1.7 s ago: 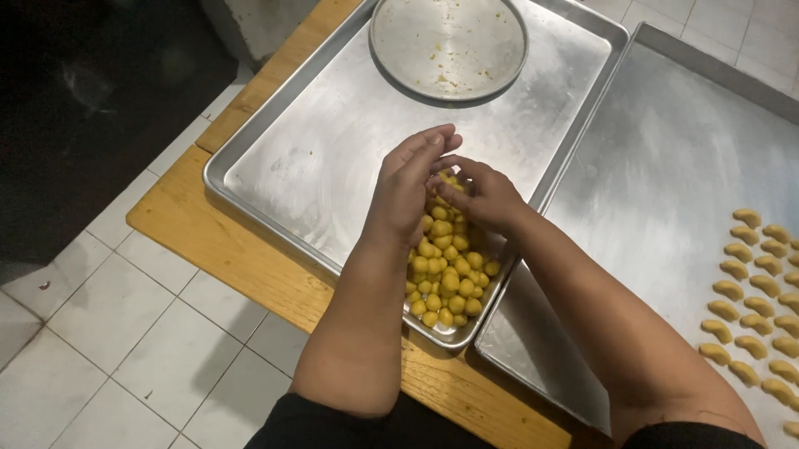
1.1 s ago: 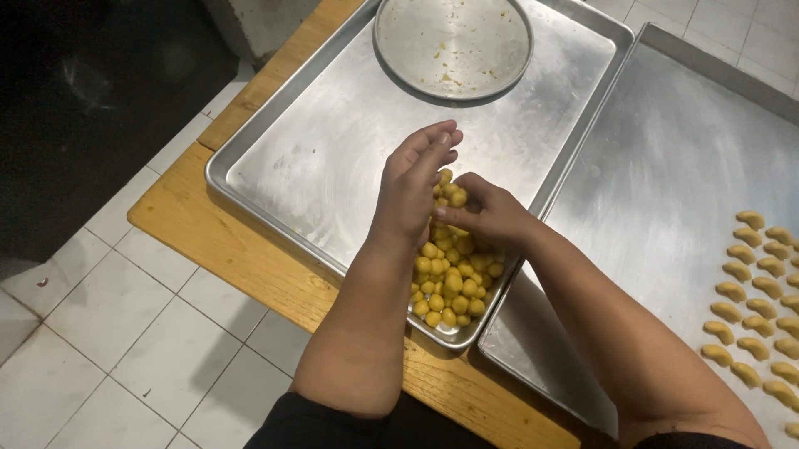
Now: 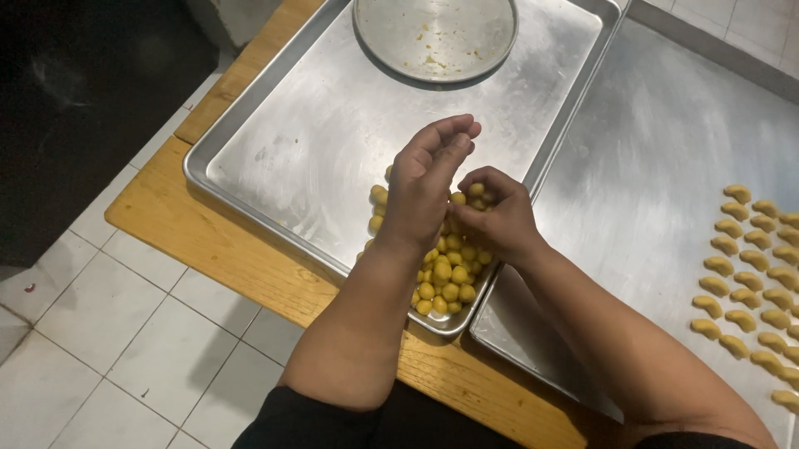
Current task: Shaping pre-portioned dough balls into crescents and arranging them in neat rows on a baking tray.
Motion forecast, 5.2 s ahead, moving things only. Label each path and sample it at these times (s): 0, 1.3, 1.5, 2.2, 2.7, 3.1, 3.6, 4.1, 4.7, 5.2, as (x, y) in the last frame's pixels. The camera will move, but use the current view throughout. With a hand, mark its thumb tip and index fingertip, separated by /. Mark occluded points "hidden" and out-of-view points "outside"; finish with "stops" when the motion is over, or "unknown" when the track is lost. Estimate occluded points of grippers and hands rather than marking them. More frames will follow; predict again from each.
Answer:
handful of yellow dough balls: (473, 197) (581, 327) (575, 327) hidden hidden hidden hidden hidden hidden hidden
yellow dough piece: hidden hidden (596, 325) (615, 309) (619, 324) (622, 337) (627, 355) hidden hidden hidden
left hand: (466, 140)/(471, 121) (630, 255)/(631, 252) (665, 241)/(664, 238) (615, 236)/(659, 258) (594, 237)/(661, 250) (586, 246)/(663, 272) (611, 245)/(662, 263) (609, 258)/(660, 267) (634, 254)/(692, 257) (622, 244)/(673, 257)
right hand: (449, 212)/(460, 190) (587, 353)/(586, 317) (586, 343)/(585, 322) (599, 324)/(617, 306) (588, 413)/(624, 291) (570, 404)/(636, 283) (602, 383)/(673, 277) (643, 349)/(711, 261) (630, 358)/(710, 258) (585, 390)/(660, 275)

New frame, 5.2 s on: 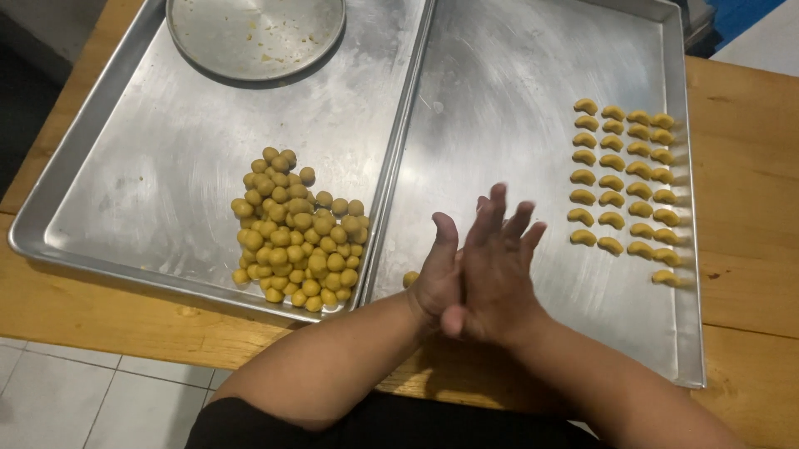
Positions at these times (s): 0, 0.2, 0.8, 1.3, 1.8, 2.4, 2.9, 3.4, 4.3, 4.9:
yellow dough piece: hidden hidden hidden hidden (473, 278) (471, 277) hidden hidden (524, 286) (614, 286)
left hand: (437, 187)/(510, 184) (423, 207)/(498, 194) (426, 213)/(501, 196) (432, 217)/(493, 190) (439, 201)/(509, 178) (433, 211)/(504, 198) (438, 211)/(497, 199) (428, 204)/(506, 198) (524, 226)/(513, 199) (611, 260)/(578, 239)
right hand: (443, 335)/(486, 205) (481, 296)/(518, 189) (499, 261)/(544, 163) (479, 276)/(531, 173) (456, 308)/(500, 198) (453, 309)/(495, 200) (465, 284)/(505, 187) (465, 269)/(511, 178) (512, 294)/(507, 275) (596, 294)/(600, 276)

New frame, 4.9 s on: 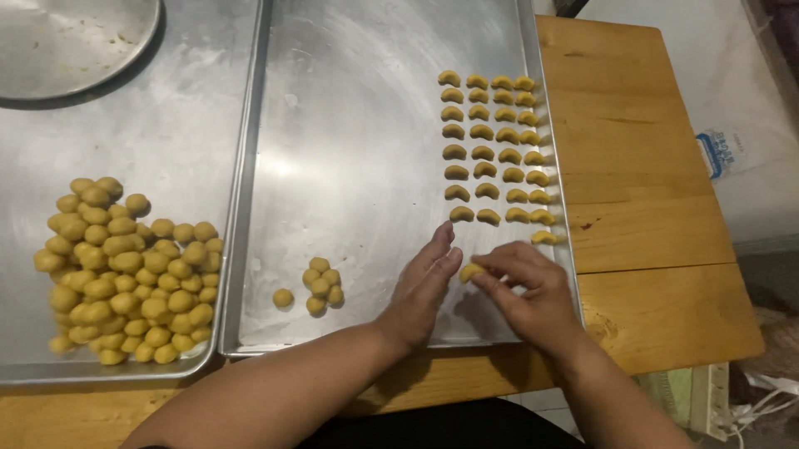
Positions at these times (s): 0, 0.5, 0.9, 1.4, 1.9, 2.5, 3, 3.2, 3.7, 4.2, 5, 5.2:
yellow dough piece: (471, 272) (518, 236) (517, 234) (514, 237) stops
yellow dough piece: hidden hidden hidden hidden (338, 295) (358, 259) hidden hidden hidden hidden hidden hidden
left hand: (458, 247)/(444, 225) (468, 258)/(460, 241) (467, 265)/(467, 244) (438, 249)/(436, 218) (312, 183)/(333, 162) (320, 187)/(349, 174) (311, 195)/(399, 192) (257, 212)/(377, 186) (297, 228)/(408, 199) (306, 208)/(405, 176) (307, 234)/(399, 202) (286, 226)/(397, 203)
right hand: (469, 277)/(469, 259) (522, 242)/(528, 228) (520, 239)/(524, 227) (503, 250)/(505, 229) (342, 307)/(340, 280) (359, 273)/(352, 243) (333, 318)/(336, 192) (356, 313)/(376, 187) (383, 285)/(430, 165) (344, 307)/(406, 196) (335, 286)/(392, 183) (344, 359)/(376, 224)

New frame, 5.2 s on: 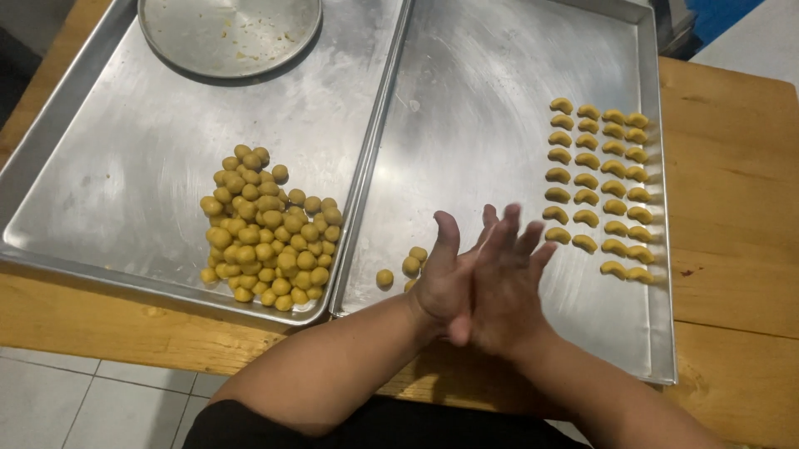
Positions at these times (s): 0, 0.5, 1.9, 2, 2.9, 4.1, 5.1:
left hand: (432, 209)/(515, 210) (427, 215)/(518, 202) (442, 219)/(523, 222) (444, 219)/(525, 221) (444, 207)/(527, 224) (442, 210)/(526, 195) (443, 209)/(515, 191)
right hand: (445, 342)/(497, 225) (472, 303)/(530, 198) (502, 280)/(551, 181) (458, 309)/(526, 188) (467, 288)/(520, 181) (475, 295)/(534, 190) (451, 338)/(493, 221)

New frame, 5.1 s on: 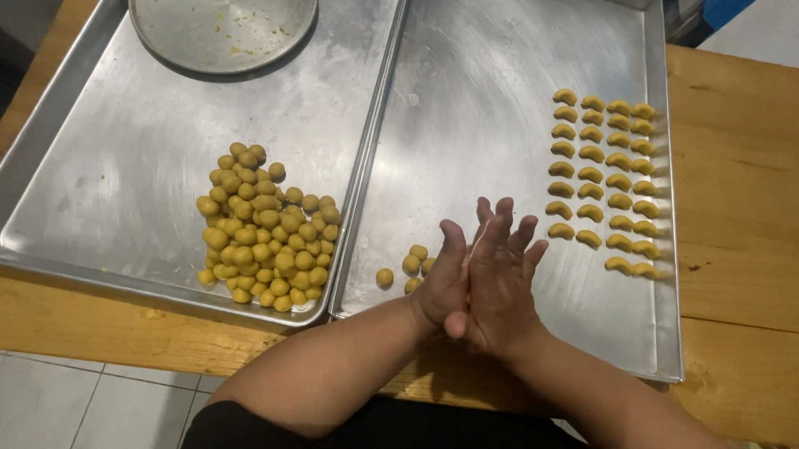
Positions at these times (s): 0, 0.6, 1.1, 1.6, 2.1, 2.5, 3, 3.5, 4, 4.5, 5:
yellow dough piece: hidden hidden (481, 274) (510, 290) (530, 300) (602, 253) (584, 259) stops
left hand: (443, 209)/(518, 188) (436, 213)/(519, 207) (429, 207)/(503, 201) (514, 246)/(512, 208) (541, 274)/(522, 228) (560, 283)/(545, 250) (545, 281)/(543, 260) (545, 282)/(546, 265) stops
right hand: (453, 340)/(496, 219) (477, 264)/(532, 182) (488, 296)/(506, 255) (506, 301)/(510, 281) (527, 307)/(524, 293) (606, 258)/(614, 242) (591, 262)/(595, 250) (612, 246)/(617, 228) (589, 240)/(593, 229) (600, 258)/(607, 242) (592, 259)/(595, 256)

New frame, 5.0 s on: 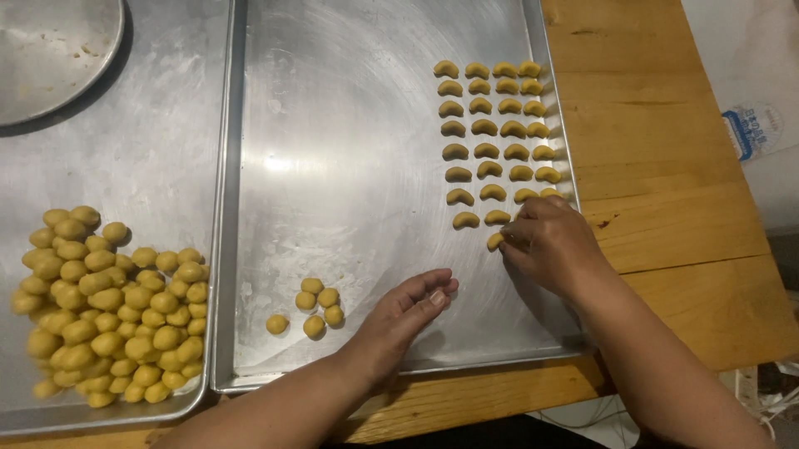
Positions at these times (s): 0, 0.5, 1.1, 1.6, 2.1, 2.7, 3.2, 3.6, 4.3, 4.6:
yellow dough ball: hidden hidden (340, 307) (321, 301) hidden hidden hidden hidden (366, 315) hidden
left hand: (444, 298)/(452, 272) (336, 259)/(359, 216) (243, 195)/(278, 167) (300, 220)/(375, 207) (228, 233)/(357, 198) (243, 295)/(388, 204) (275, 234)/(379, 213) (271, 261)/(391, 225) (265, 268)/(399, 232) (254, 257)/(391, 233)
right hand: (502, 242)/(504, 238) (466, 265)/(462, 241) (336, 326)/(341, 291) (313, 314)/(318, 286) (306, 366)/(310, 226) (308, 297)/(348, 202) (303, 411)/(328, 253) (314, 391)/(352, 228) (363, 313)/(414, 175) (318, 433)/(331, 278)

